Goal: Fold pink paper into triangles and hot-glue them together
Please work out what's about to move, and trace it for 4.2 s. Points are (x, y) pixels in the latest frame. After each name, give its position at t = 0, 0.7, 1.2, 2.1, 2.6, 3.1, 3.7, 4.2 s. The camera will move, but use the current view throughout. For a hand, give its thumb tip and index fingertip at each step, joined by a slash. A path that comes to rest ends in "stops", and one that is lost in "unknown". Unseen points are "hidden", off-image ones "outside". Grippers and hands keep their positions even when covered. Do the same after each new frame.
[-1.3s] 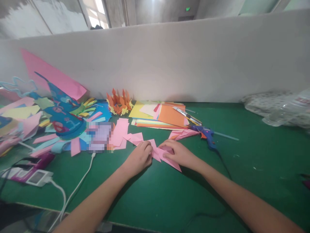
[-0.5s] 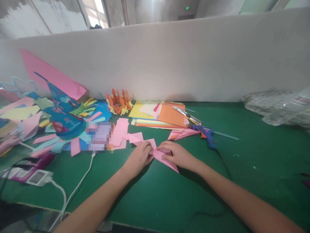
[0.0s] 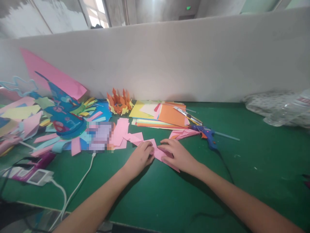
blue hot glue gun: (207, 133) (207, 133) (207, 133) (207, 133) (207, 133) (206, 133) (209, 129) (179, 143)
left hand: (152, 154)/(155, 153) (153, 154)/(156, 152) (154, 154)/(158, 151) (157, 157)/(157, 153) (158, 157)/(158, 156) (154, 151)/(157, 148) (153, 151)/(156, 152) (152, 154)/(152, 154)
right hand: (163, 157)/(157, 149) (163, 160)/(159, 154) (164, 158)/(162, 157) (165, 160)/(166, 163) (166, 163)/(166, 165) (205, 136)/(213, 135) (206, 136)/(206, 134) (181, 150)/(186, 156)

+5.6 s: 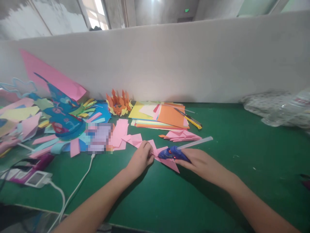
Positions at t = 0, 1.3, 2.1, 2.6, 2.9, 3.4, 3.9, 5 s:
blue hot glue gun: (174, 153) (207, 130) (204, 135) stops
right hand: (176, 161)/(178, 162) (205, 136)/(205, 138) (152, 141)/(155, 146) (151, 137)/(151, 139) (146, 142)/(150, 147) (145, 143)/(149, 145) (148, 144)/(151, 147) (157, 105)/(159, 108)

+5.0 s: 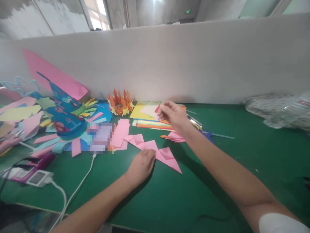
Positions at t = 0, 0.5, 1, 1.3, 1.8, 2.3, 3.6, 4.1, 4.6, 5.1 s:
left hand: (154, 156)/(156, 158) (154, 156)/(157, 158) (159, 158)/(159, 152) (158, 158)/(157, 158) (158, 157)/(158, 157) (157, 157)/(158, 158) (162, 165)/(164, 156) (161, 163)/(163, 157) (159, 158)/(160, 158) (162, 158)/(161, 160)
right hand: (160, 105)/(162, 108) (223, 173)/(228, 175) (208, 190)/(195, 179) (171, 170)/(163, 152) (170, 173)/(161, 159) (171, 167)/(161, 159) (173, 167)/(161, 163) (171, 165)/(164, 165) (168, 165)/(163, 159) (170, 165)/(164, 163)

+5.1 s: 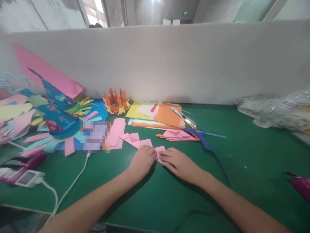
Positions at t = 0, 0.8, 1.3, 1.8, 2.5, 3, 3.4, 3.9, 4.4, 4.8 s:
folded pink paper triangle: (160, 152) (166, 161) (163, 157) (164, 157) (160, 153) (159, 152) stops
folded pink paper triangle: (173, 135) (171, 138) (177, 152) (180, 164) (175, 166) (172, 168) stops
left hand: (156, 157)/(155, 158) (161, 159)/(163, 158) (158, 157)/(158, 156) (159, 156)/(157, 159) (162, 161)/(157, 156) (160, 159)/(155, 156) (159, 158)/(152, 155) (159, 158)/(157, 158) (162, 161)/(158, 157) (158, 156)/(158, 159)
right hand: (164, 162)/(158, 161) (171, 139)/(169, 134) (180, 153)/(175, 147) (175, 155)/(173, 154) (172, 159)/(164, 155) (169, 161)/(161, 157) (167, 161)/(159, 156) (166, 160)/(162, 159) (166, 159)/(161, 159) (193, 135)/(195, 136)

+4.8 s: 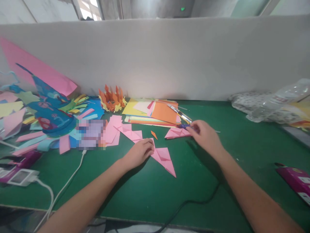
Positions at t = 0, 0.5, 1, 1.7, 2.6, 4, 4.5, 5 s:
blue hot glue gun: (193, 128) (199, 130) (175, 141) (170, 145) (169, 151) (177, 136) (196, 124) (194, 126)
left hand: (153, 151)/(154, 154) (150, 150)/(153, 150) (146, 153)/(148, 152) (145, 153)/(148, 152) (145, 153)/(148, 152) (153, 154)/(153, 152) stops
right hand: (187, 130)/(189, 130) (200, 135)/(202, 135) (184, 149)/(178, 143) (174, 151)/(172, 152) (172, 157)/(172, 160) (180, 139)/(183, 146) (194, 126)/(195, 132) (194, 128)/(199, 133)

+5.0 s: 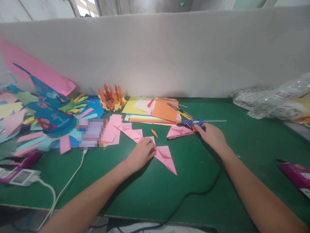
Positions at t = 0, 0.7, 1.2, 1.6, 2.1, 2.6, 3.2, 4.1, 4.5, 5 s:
folded pink paper triangle: (153, 142) (151, 140) (150, 138) (144, 135) stops
folded pink paper triangle: (166, 157) (167, 158) (166, 155) (160, 149) stops
folded pink paper triangle: (178, 131) (175, 133) (176, 136) (178, 145) (181, 154) (179, 154) (176, 158) (176, 162) stops
left hand: (155, 151)/(155, 153) (158, 152)/(160, 156) (159, 155)/(159, 155) (152, 149)/(153, 147) (153, 147)/(156, 145) (154, 148)/(155, 146) (165, 159)/(158, 144) (165, 161)/(156, 151) (162, 160)/(154, 151) (154, 148)/(154, 150)
right hand: (195, 125)/(200, 130) (181, 132)/(177, 131) (181, 137)/(181, 140) (178, 146)/(181, 151) (175, 151)/(178, 152) (173, 149)/(172, 147) (170, 153)/(164, 149) (170, 155)/(164, 152) stops

